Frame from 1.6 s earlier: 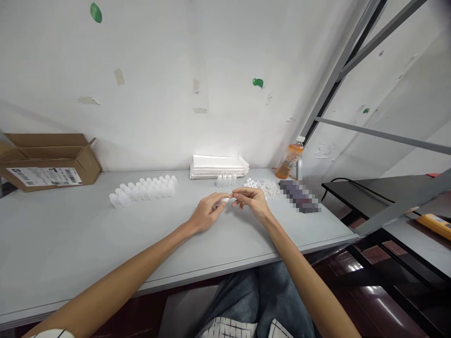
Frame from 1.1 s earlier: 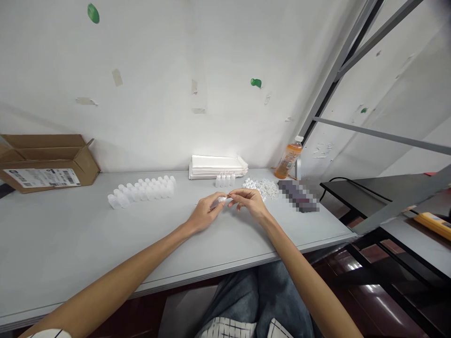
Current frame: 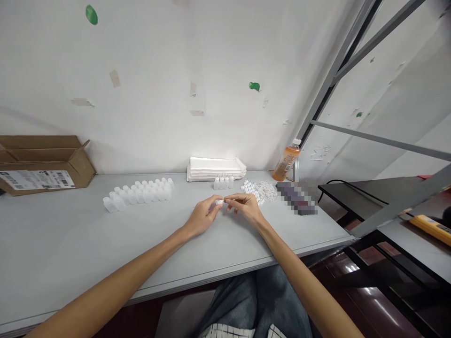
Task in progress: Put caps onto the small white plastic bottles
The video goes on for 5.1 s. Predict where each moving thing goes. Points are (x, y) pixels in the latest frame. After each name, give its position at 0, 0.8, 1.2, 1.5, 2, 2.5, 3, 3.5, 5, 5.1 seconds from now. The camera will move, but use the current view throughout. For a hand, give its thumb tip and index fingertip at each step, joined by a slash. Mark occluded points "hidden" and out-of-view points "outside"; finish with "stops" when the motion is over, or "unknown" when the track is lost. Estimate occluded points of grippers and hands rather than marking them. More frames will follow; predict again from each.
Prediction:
small white plastic bottle: (217, 204) (215, 208) (212, 200) (206, 195) (203, 184) (209, 184) (210, 184) stops
white bottle cap: (223, 202) (220, 206) (218, 196) (207, 189) (204, 180) (209, 180) stops
left hand: (222, 204)/(225, 202) (220, 208)/(225, 206) (217, 200)/(221, 194) (212, 192)/(203, 178) (208, 182)/(203, 181) (211, 185)/(209, 183) (212, 186)/(214, 181) (212, 189)/(214, 181) (165, 192)/(173, 181) (146, 187)/(152, 176)
right hand: (227, 200)/(224, 201) (223, 205)/(220, 206) (233, 204)/(229, 207) (232, 207)/(230, 212) (235, 206)/(233, 213) stops

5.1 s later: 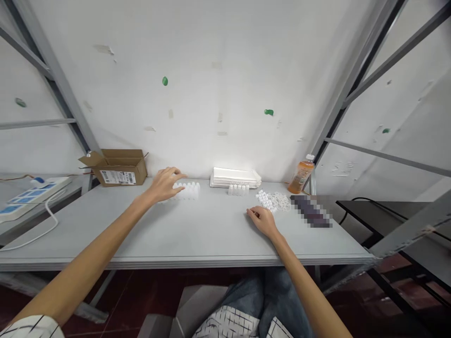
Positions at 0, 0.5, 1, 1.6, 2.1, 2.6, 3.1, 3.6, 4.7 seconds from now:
small white plastic bottle: (159, 195) (165, 195) (171, 194) (224, 203) (226, 205) (226, 206) (227, 208) (228, 203) (232, 205)
translucent dropper tip: hidden hidden hidden hidden hidden hidden hidden (275, 189) (238, 204)
left hand: (183, 186)/(187, 178) (162, 194)/(162, 190) (179, 192)/(180, 193) (227, 203)/(230, 201) (228, 202)/(233, 202) (231, 204)/(233, 207) (231, 205)/(234, 207) (234, 204)/(235, 201) (238, 208)/(238, 201)
right hand: (249, 208)/(249, 217) (249, 209)/(249, 217) (249, 208)/(250, 218) (250, 208)/(248, 214) (260, 201)/(257, 203) (290, 205)/(289, 203) (292, 205)/(289, 203) (276, 185)/(274, 187) (238, 203)/(237, 204)

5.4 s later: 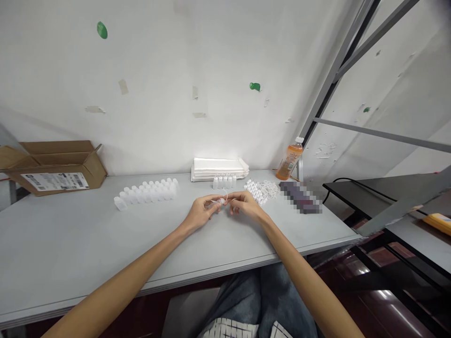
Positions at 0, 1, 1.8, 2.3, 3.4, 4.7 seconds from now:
left hand: (222, 203)/(223, 198) (220, 206)/(224, 203) (222, 206)/(225, 201) (222, 203)/(225, 199) (220, 209)/(231, 205) (222, 207)/(225, 203)

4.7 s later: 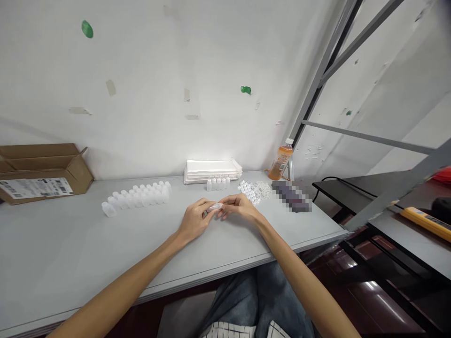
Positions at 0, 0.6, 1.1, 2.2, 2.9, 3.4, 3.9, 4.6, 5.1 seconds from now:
small white plastic bottle: (213, 208) (214, 206) (215, 207) (215, 208) (211, 200) (209, 200) (210, 202) (211, 204) (206, 201)
translucent dropper tip: (220, 206) (220, 205) (221, 205) (219, 205) (212, 194) (214, 197) (215, 199) hidden hidden
white bottle cap: hidden hidden hidden hidden hidden hidden (249, 194) (217, 201) (211, 198)
left hand: (217, 209)/(219, 205) (213, 208)/(221, 205) (215, 208)/(221, 202) (215, 211)/(221, 202) (214, 197)/(218, 200) (212, 200)/(214, 203) (213, 202)/(216, 203) (215, 203)/(218, 204) (210, 200)/(215, 202)
right hand: (221, 207)/(217, 207) (222, 206)/(221, 205) (222, 206)/(221, 204) (220, 206)/(216, 207) (217, 209)/(220, 216) (247, 190)/(245, 186) (251, 194)/(248, 196) (219, 198)/(222, 200) (210, 200)/(210, 199)

